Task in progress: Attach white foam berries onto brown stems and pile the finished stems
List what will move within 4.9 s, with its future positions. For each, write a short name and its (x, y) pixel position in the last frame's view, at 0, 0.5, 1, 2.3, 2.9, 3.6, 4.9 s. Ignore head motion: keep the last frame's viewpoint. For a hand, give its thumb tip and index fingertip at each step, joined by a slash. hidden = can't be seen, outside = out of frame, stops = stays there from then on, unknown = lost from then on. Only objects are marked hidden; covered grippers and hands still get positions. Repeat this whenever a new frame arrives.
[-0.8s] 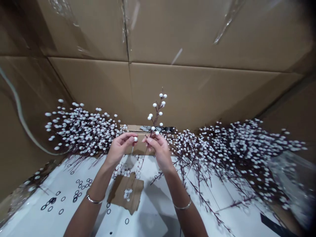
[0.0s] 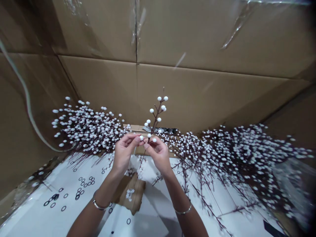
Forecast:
brown stem with white berries: (155, 122) (154, 123) (154, 123) (153, 123) (160, 121) (163, 127) (152, 133)
left hand: (140, 138)/(140, 135) (142, 140)/(140, 137) (142, 140)/(141, 137) (142, 140)/(141, 139) (148, 151)/(149, 154) unknown
right hand: (145, 144)/(144, 144) (146, 144)/(147, 146) (146, 144)/(146, 145) (145, 145)/(145, 144) (155, 142)/(152, 135) (161, 135)/(159, 136) (150, 140)/(146, 138)

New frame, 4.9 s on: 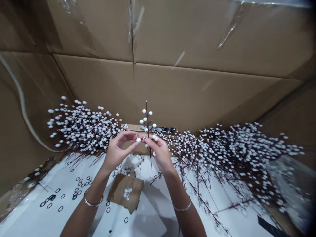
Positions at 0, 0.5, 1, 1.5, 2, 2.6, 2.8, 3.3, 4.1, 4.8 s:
brown stem with white berries: (149, 132) (148, 129) (147, 132) (148, 132) (149, 132) (150, 133) (154, 132) (154, 132) (164, 140) (149, 141)
left hand: (138, 143)/(138, 135) (136, 139)/(137, 132) (136, 138)/(135, 133) (138, 139)/(137, 134) (140, 141)/(138, 137) (140, 141)/(140, 131) (145, 154)/(149, 146) (148, 155)/(148, 161) unknown
right hand: (146, 139)/(143, 137) (145, 140)/(142, 136) (143, 141)/(141, 140) (144, 141)/(142, 140) (145, 142)/(143, 139) (145, 139)/(143, 136) (151, 136)/(148, 137) (154, 140)/(156, 127) (167, 131)/(167, 131) (149, 138)/(148, 137)

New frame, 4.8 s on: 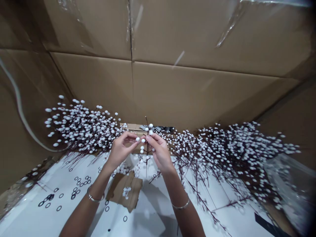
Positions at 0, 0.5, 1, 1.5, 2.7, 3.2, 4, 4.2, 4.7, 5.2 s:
brown stem with white berries: (148, 140) (147, 140) (146, 141) (144, 142) (143, 142) (144, 141) (156, 143) (159, 143) (159, 143) (157, 144)
left hand: (139, 142)/(137, 139) (138, 141)/(137, 136) (135, 137)/(134, 133) (136, 139)/(133, 135) (137, 140)/(134, 137) (140, 144)/(136, 131) (140, 149)/(140, 153) (138, 154)/(137, 155) (133, 149)/(135, 148) (134, 149)/(136, 148)
right hand: (148, 137)/(147, 136) (147, 138)/(147, 136) (144, 139)/(144, 139) (141, 142)/(144, 146) (141, 142)/(142, 145) (142, 140)/(142, 141) (163, 133)/(161, 133) (166, 132)/(163, 132) (165, 132)/(163, 133) (162, 133)/(160, 135)

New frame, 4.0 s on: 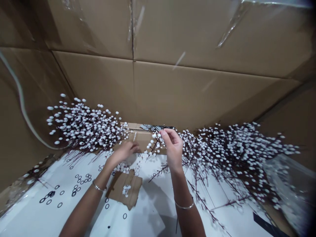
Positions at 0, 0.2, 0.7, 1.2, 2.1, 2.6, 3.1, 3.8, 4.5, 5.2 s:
brown stem with white berries: (157, 142) (159, 141) (159, 142) (157, 143) (149, 157) (145, 159) (145, 160) (145, 159) (145, 159) (138, 136)
white foam berry: hidden hidden hidden hidden (135, 135) (138, 137) (139, 137) (139, 138) (140, 138) (145, 119)
left hand: (140, 148)/(140, 151) (138, 153)/(137, 154) (133, 148)/(135, 147) (134, 148)/(136, 147) (136, 137)/(135, 134) (139, 138)/(135, 136) (139, 140)/(136, 137) (139, 140)/(136, 138) (140, 141)/(137, 139) (136, 145)/(138, 141)
right hand: (163, 132)/(161, 132) (166, 131)/(164, 131) (165, 131)/(163, 132) (162, 132)/(160, 134) (146, 140)/(143, 144) (143, 143)/(141, 145) (143, 143)/(143, 148) (143, 144)/(142, 147) (143, 144)/(142, 147) (158, 133)/(156, 127)

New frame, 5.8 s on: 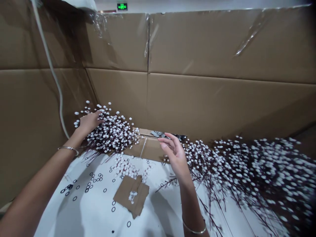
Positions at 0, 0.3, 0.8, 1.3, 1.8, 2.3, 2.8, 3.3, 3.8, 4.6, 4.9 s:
brown stem with white berries: hidden hidden hidden hidden hidden (190, 137) (165, 141) (153, 123) (153, 122) (144, 111) (152, 113)
cardboard strip with glue on its tip: (136, 187) (136, 187) (136, 187) (136, 187) (136, 187) (136, 187) (136, 187) (136, 187) (135, 185) (160, 139) (158, 140)
left hand: (108, 120)/(101, 113) (103, 114)/(95, 106) (128, 154)/(130, 140) (113, 157)/(117, 144) (114, 159)/(118, 147) (128, 157)/(132, 149) (145, 154)/(148, 158) (135, 144)/(137, 146) (134, 144)/(136, 146) (135, 143)/(137, 144) (139, 145)/(141, 147)
right hand: (164, 144)/(165, 135) (175, 140)/(175, 135) (177, 147)/(175, 148) (176, 152)/(178, 151) (177, 152)/(179, 153) (182, 139)/(182, 141) (162, 144)/(159, 142) (137, 174)/(142, 172) (138, 176)/(138, 176) (166, 141)/(168, 141) (168, 142)/(170, 141)

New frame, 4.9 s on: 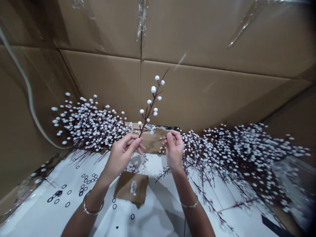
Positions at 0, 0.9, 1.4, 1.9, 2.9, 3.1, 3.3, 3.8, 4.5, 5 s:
brown stem with white berries: (152, 105) (152, 106) (163, 118) (164, 119) (163, 118) (163, 119) (163, 118) (162, 118) (168, 124) (168, 124)
cardboard strip with glue on its tip: (159, 133) (162, 131) (180, 128) (180, 128) (180, 128) (180, 128) (180, 128) (181, 128) (197, 124) (195, 124)
left hand: (140, 140)/(141, 142) (140, 139)/(141, 141) (144, 143)/(144, 145) (145, 144)/(145, 146) (143, 142)/(143, 145) (143, 142)/(143, 145) (143, 143)/(143, 145) (143, 142)/(143, 144) (145, 143)/(146, 147) (144, 143)/(145, 147)
right hand: (169, 134)/(169, 133) (173, 134)/(173, 133) (189, 133)/(190, 132) (189, 133)/(189, 132) (187, 133)/(187, 132) (188, 132)/(188, 132) (188, 132)/(188, 132) (189, 132)/(189, 132) (205, 132)/(206, 132) (203, 133)/(203, 132)

